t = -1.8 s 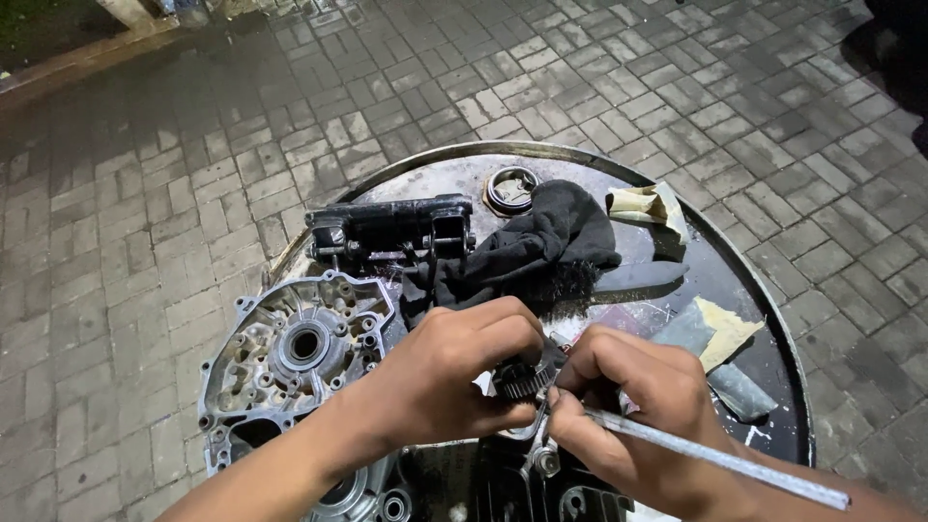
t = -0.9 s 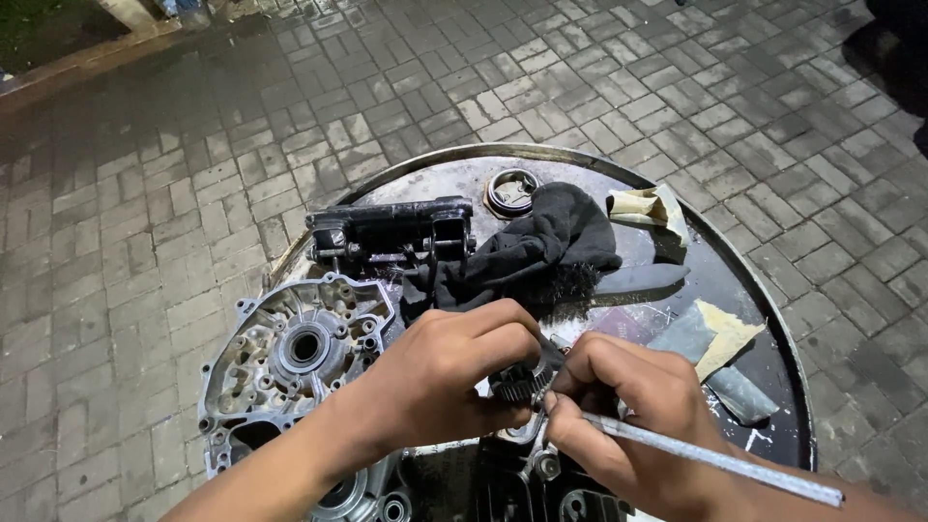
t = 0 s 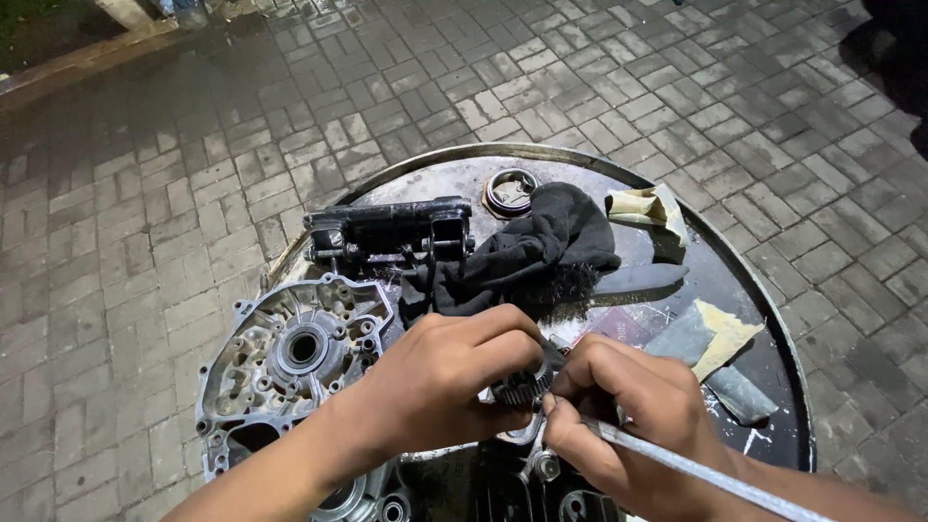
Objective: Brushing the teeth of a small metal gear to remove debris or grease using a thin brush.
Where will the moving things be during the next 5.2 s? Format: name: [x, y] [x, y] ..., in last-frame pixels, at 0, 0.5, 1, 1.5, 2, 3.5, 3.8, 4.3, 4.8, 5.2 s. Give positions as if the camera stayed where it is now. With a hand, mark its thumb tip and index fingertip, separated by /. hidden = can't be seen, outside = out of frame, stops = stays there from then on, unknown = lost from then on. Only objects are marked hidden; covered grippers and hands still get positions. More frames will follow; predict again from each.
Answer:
small dark metal gear: [518, 387] [519, 385] [520, 383] [515, 384] [503, 359] [506, 367] [503, 368] [509, 382] [508, 386] hidden
thin brush with long silver handle: [684, 465] [684, 457] [685, 453] [685, 399] [671, 395] [626, 320] [614, 327] [606, 332] [607, 333] [604, 325]
left hand: [544, 398]/[528, 363] [538, 396]/[526, 360] [545, 393]/[523, 362] [528, 386]/[520, 362] [531, 380]/[511, 336] [523, 386]/[528, 362] [514, 392]/[525, 374] [519, 401]/[505, 390] [520, 403]/[512, 390] [528, 395]/[506, 392]
right hand: [550, 400]/[578, 406] [551, 399]/[578, 412] [553, 393]/[582, 405] [541, 383]/[565, 398] [531, 415]/[539, 389] [536, 369]/[543, 372] [530, 381]/[541, 383] [537, 403]/[544, 402] [534, 406]/[543, 403] [544, 383]/[553, 394]

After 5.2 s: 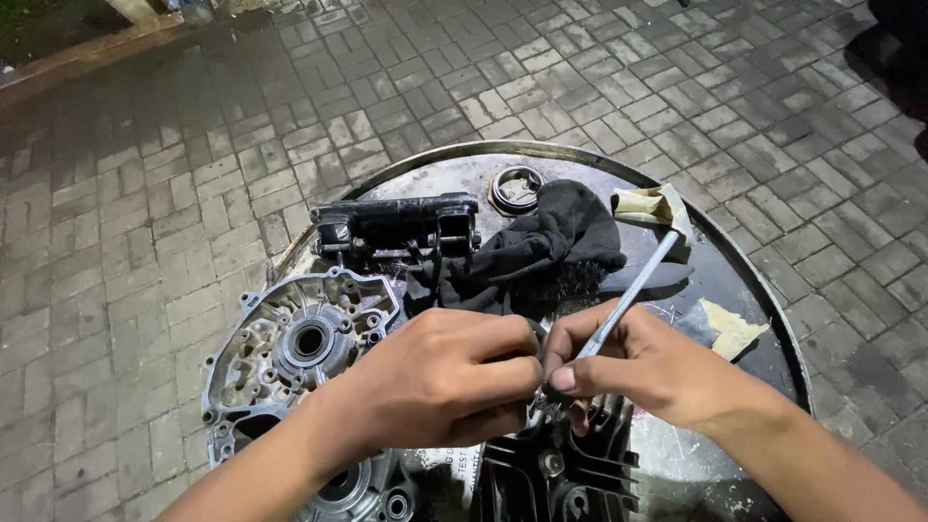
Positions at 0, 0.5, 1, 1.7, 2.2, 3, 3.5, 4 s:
small dark metal gear: hidden hidden hidden hidden hidden hidden [499, 343] [516, 355]
thin brush with long silver handle: [610, 322] [613, 316] [614, 314] [608, 320] [582, 340] [604, 306] [632, 299] [679, 321]
left hand: [535, 390]/[513, 386] [534, 378]/[527, 363] [539, 382]/[508, 377] [536, 378]/[516, 376] [531, 421]/[539, 400] [535, 393]/[526, 381] [499, 368]/[519, 327] [528, 394]/[539, 331]
right hand: [549, 379]/[558, 390] [547, 368]/[556, 383] [541, 376]/[552, 388] [547, 368]/[545, 381] [550, 403]/[552, 401] [549, 382]/[554, 396] [563, 363]/[562, 365] [572, 381]/[569, 376]

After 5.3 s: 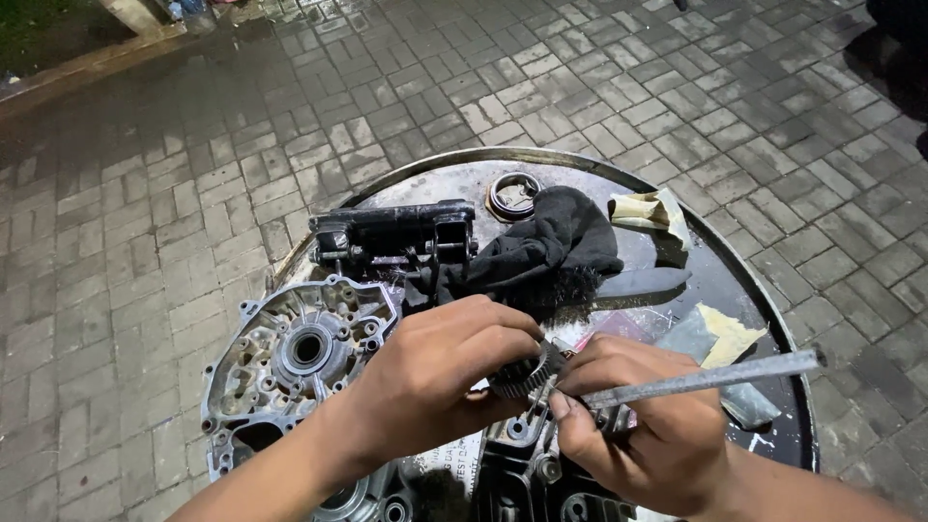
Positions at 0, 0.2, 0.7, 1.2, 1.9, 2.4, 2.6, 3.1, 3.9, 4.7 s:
small dark metal gear: [519, 374] [525, 378] [522, 379] [537, 379] [539, 375] [538, 376] [540, 376] [528, 380] [517, 373] [521, 380]
thin brush with long silver handle: [679, 384] [682, 385] [707, 396] [691, 418] [674, 450] [667, 449] [686, 440] [698, 451] [623, 440] [659, 458]
left hand: [536, 408]/[534, 354] [544, 389]/[531, 353] [536, 395]/[529, 351] [546, 399]/[530, 356] [541, 378]/[523, 358] [532, 366]/[522, 362] [537, 378]/[524, 362] [545, 409]/[534, 364] [542, 393]/[524, 356] [547, 396]/[529, 370]
right hand: [553, 390]/[563, 397] [556, 391]/[563, 395] [561, 395]/[565, 396] [550, 392]/[560, 389] [545, 389]/[558, 393] [548, 388]/[561, 392] [562, 373]/[573, 377] [554, 394]/[567, 401] [552, 393]/[565, 406] [548, 396]/[559, 402]

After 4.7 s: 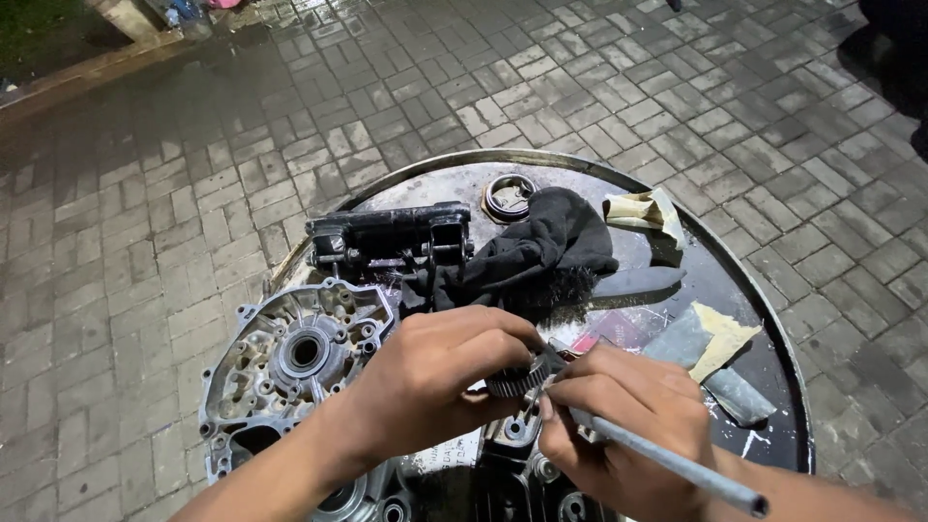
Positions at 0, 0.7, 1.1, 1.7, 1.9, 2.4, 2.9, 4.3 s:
thin brush with long silver handle: [652, 452] [682, 429] [689, 444] [679, 448] [665, 441] [662, 449] [664, 454] [655, 453]
right hand: [542, 393]/[553, 399] [554, 398]/[568, 400] [549, 392]/[560, 396] [548, 399]/[565, 409] [546, 395]/[559, 405] [545, 397]/[563, 410] [548, 398]/[566, 415] [559, 403]/[581, 430]

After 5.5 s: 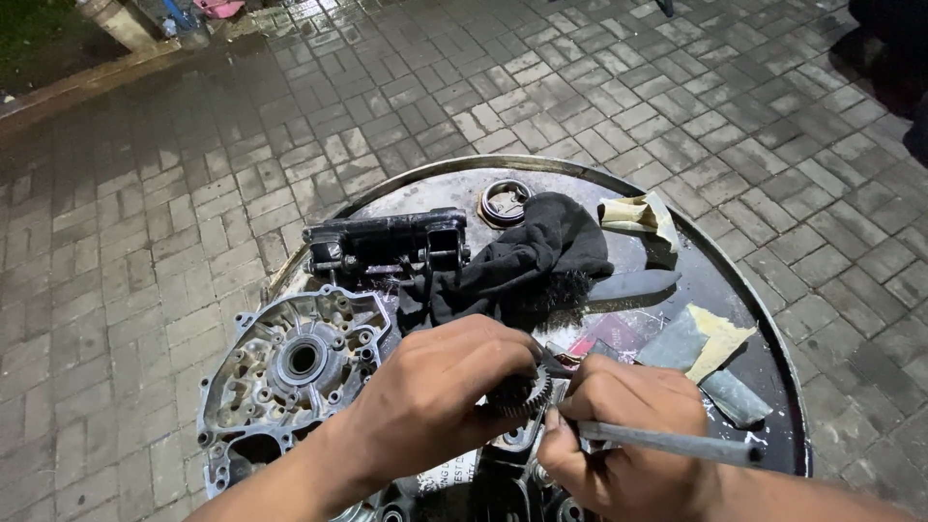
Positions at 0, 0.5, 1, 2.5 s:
small dark metal gear: [522, 393] [521, 405] [521, 404] [530, 446]
thin brush with long silver handle: [657, 441] [726, 425] [732, 431] [750, 471]
left hand: [543, 398]/[526, 372] [547, 415]/[532, 375] [542, 416]/[534, 374] [528, 461]/[560, 428]
right hand: [551, 408]/[581, 424] [561, 425]/[560, 409] [567, 417]/[573, 394] [585, 449]/[578, 449]

